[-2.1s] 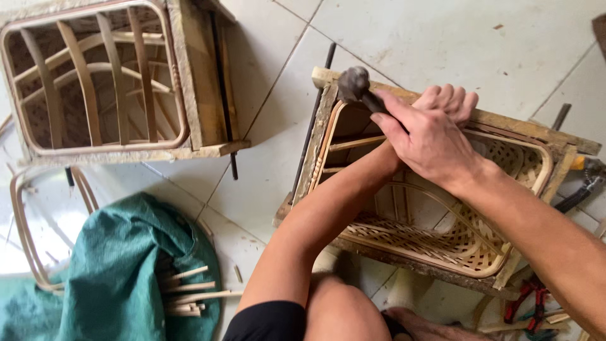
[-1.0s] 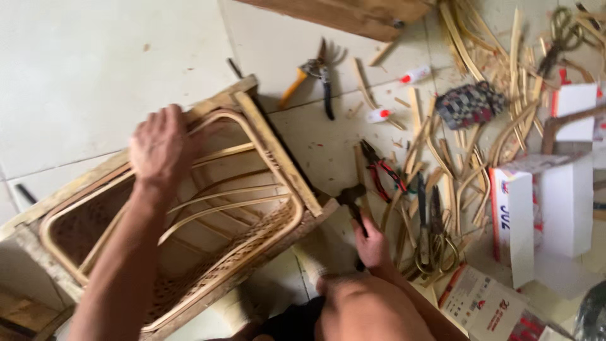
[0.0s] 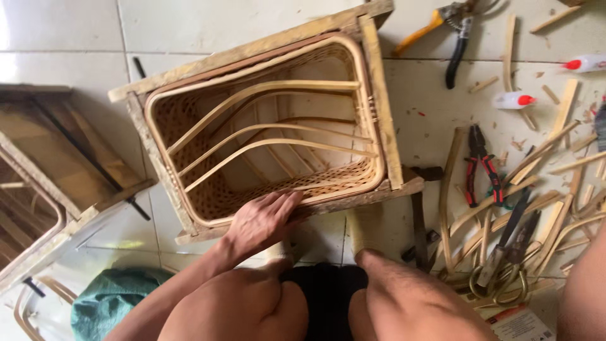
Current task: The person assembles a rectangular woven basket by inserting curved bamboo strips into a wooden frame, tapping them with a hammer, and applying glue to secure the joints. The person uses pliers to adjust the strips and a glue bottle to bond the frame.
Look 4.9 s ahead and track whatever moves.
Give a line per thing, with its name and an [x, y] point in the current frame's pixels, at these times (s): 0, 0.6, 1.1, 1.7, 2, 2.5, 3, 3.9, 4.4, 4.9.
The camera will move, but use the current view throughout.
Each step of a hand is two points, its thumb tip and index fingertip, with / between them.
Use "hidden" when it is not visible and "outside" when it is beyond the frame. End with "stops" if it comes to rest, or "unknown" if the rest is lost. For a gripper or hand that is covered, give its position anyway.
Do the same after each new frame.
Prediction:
woven basket in wooden frame: [265, 133] [260, 138] [251, 137] [252, 125] [250, 134] [233, 135] [255, 136] [260, 130] [250, 133] [253, 135]
curved bamboo strip: hidden [323, 109] [322, 110] [314, 96] [302, 104] [323, 116] [304, 89] stops
curved bamboo strip: hidden hidden hidden hidden hidden hidden outside [325, 108] [309, 127] [302, 130]
left hand: [298, 222]/[297, 189] [301, 215]/[307, 190] [297, 79]/[268, 32] [302, 59]/[263, 31] [299, 63]/[266, 35] [273, 64]/[293, 43] [266, 88]/[259, 40] [266, 229]/[271, 201] [256, 188]/[257, 157] [250, 79]/[269, 52]
right hand: [386, 270]/[384, 237] [337, 74]/[335, 49] [334, 74]/[332, 48] [327, 67]/[324, 43] [309, 79]/[308, 56] [300, 92]/[297, 78] [478, 10]/[474, 11] [326, 65]/[330, 33] [285, 88]/[285, 64] [272, 95]/[275, 73]

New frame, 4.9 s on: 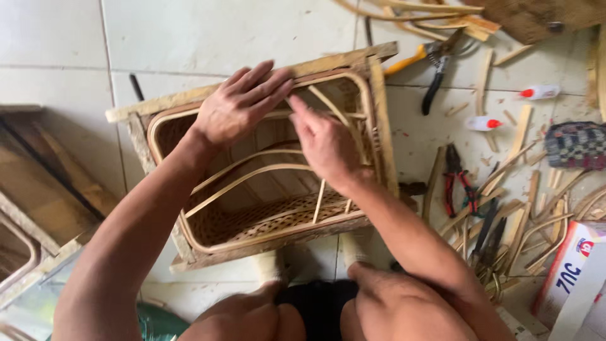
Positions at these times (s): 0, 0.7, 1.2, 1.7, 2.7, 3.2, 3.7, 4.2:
dark-bladed knife: [484, 230] [484, 230] [484, 230] [484, 230] [484, 230] [482, 229] [449, 152] [334, 49]
bamboo strip: hidden outside [381, 18] [425, 21] [428, 42] [428, 42] hidden hidden
left hand: [267, 104]/[290, 82] [251, 114]/[239, 63] [260, 106]/[236, 70] [235, 148]/[238, 113] [244, 120]/[236, 114] [243, 106]/[232, 101] [248, 112]/[239, 97] [256, 108]/[236, 91]
right hand: [293, 123]/[294, 101] [395, 2]/[400, 1] [384, 13]/[388, 7] [445, 56]/[444, 63] [468, 193]/[475, 184] [471, 235]/[482, 232] [461, 167]/[461, 150] [296, 70]/[305, 78]

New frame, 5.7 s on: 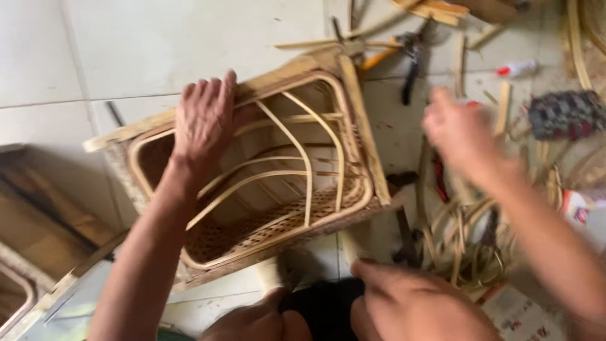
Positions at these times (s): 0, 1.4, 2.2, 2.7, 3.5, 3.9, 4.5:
woven basket in wooden frame: [251, 170] [261, 178] [262, 169] [271, 172] [254, 181] [262, 177] [243, 170]
red-handled pliers: [439, 177] [385, 142] [352, 120] [287, 159] [274, 178] [227, 169] [453, 189]
left hand: [249, 111]/[227, 81] [247, 94]/[247, 85] [257, 96]/[249, 78] [239, 104]/[234, 76] [200, 120]/[181, 86] [190, 183]/[138, 167] [241, 265]/[224, 240]
right hand: [433, 114]/[437, 107] [395, 170]/[381, 165] [376, 148]/[362, 144] [304, 183]/[295, 169] [291, 200]/[286, 176] [251, 187]/[247, 176] [451, 203]/[462, 210]

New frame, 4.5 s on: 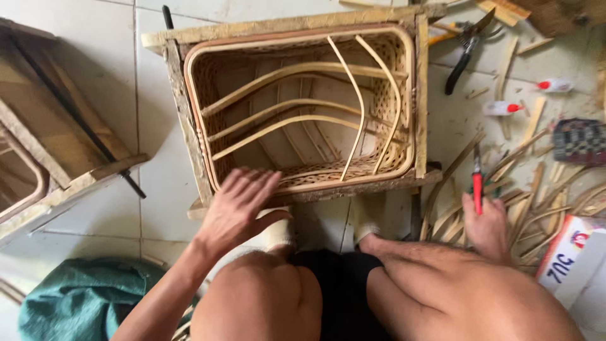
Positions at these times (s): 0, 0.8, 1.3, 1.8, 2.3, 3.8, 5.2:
woven basket in wooden frame: [298, 109] [295, 117] [311, 113] [316, 109] [310, 104] [325, 100] [296, 111]
hammer: [417, 208] [417, 203] [460, 240] [392, 205] [300, 19] [216, 164] [406, 217]
red-handled pliers: [477, 182] [467, 189] stops
left hand: [278, 203]/[272, 171] [279, 211]/[277, 177] [286, 208]/[282, 183] [286, 205]/[283, 176] [213, 84]/[145, 38] [219, 184]/[209, 163] [268, 205]/[265, 176]
right hand: [469, 197]/[476, 206] [406, 203]/[418, 193] [417, 299]/[399, 276] [415, 219]/[411, 197] [326, 47]/[328, 50] [252, 180]/[239, 147] [489, 71]/[499, 69]

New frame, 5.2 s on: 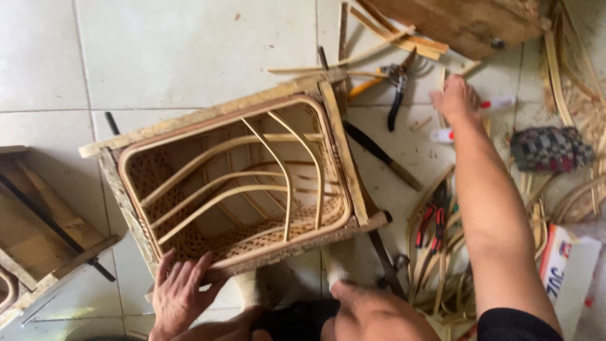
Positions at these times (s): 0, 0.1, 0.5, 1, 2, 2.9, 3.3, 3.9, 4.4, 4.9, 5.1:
woven basket in wooden frame: [235, 180] [238, 182] [235, 172] [243, 174] [240, 183] [241, 178] [251, 164] [243, 173] [243, 175] [244, 184] [252, 179]
curved bamboo strip: [441, 95] [438, 96] [374, 125] [214, 197] [257, 183] [246, 166] stops
curved bamboo strip: hidden hidden hidden hidden hidden [375, 24] [185, 177] [211, 184] [227, 188] [198, 184] [198, 184]
curved bamboo strip: hidden hidden hidden hidden hidden [373, 21] [373, 21] [373, 21] [373, 21] [373, 21] [396, 22]
left hand: [221, 274]/[209, 250] [220, 275]/[208, 250] [227, 274]/[213, 253] [240, 279]/[231, 252] [207, 139]/[220, 112] [217, 277]/[215, 244] [225, 274]/[210, 247] [188, 213]/[174, 184] [171, 146]/[186, 121] [228, 291]/[214, 252] [227, 288]/[210, 251]
right hand: [435, 93]/[445, 89] [441, 91]/[446, 87] [312, 302]/[317, 281] [231, 140]/[219, 116] [232, 150]/[232, 133] outside [190, 141]/[180, 113] [204, 153]/[197, 130] [201, 159]/[196, 138] [357, 4]/outside [363, 20]/[365, 7]

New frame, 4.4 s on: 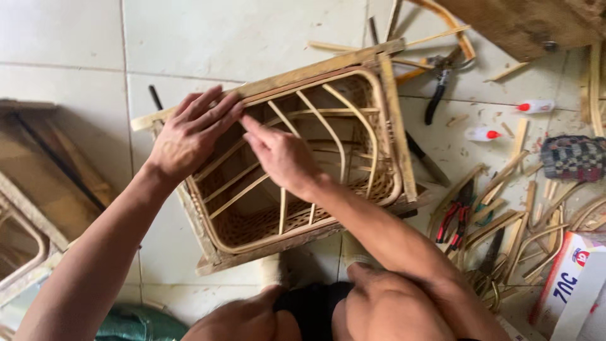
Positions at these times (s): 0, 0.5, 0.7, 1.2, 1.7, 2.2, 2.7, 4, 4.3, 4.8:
woven basket in wooden frame: [289, 159] [279, 169] [287, 164] [283, 156] [317, 143] [322, 152] [311, 145] [294, 147] [305, 152] [324, 139]
hammer: [403, 243] [403, 243] [403, 243] [403, 243] hidden hidden hidden [373, 216] [358, 229] [279, 234]
curved bamboo strip: [276, 170] [260, 165] stops
curved bamboo strip: [450, 21] [450, 21] [447, 17] [379, 128] [224, 178] [250, 180] [258, 193] [240, 181] stops
left hand: [223, 126]/[243, 102] [261, 272]/[250, 233] [262, 268]/[249, 232] [256, 257]/[247, 236] [259, 261]/[246, 239] [197, 140]/[200, 114] [198, 133]/[214, 108] [264, 300]/[269, 246] [249, 266]/[250, 247] [186, 227]/[203, 209]
right hand: [250, 141]/[246, 119] outside [410, 12]/outside [395, 40]/[385, 26] [219, 139]/[209, 115] [232, 147]/[226, 122] [230, 156]/[227, 133] [377, 261]/[370, 238] [344, 277]/[328, 252] [252, 272]/[227, 243]

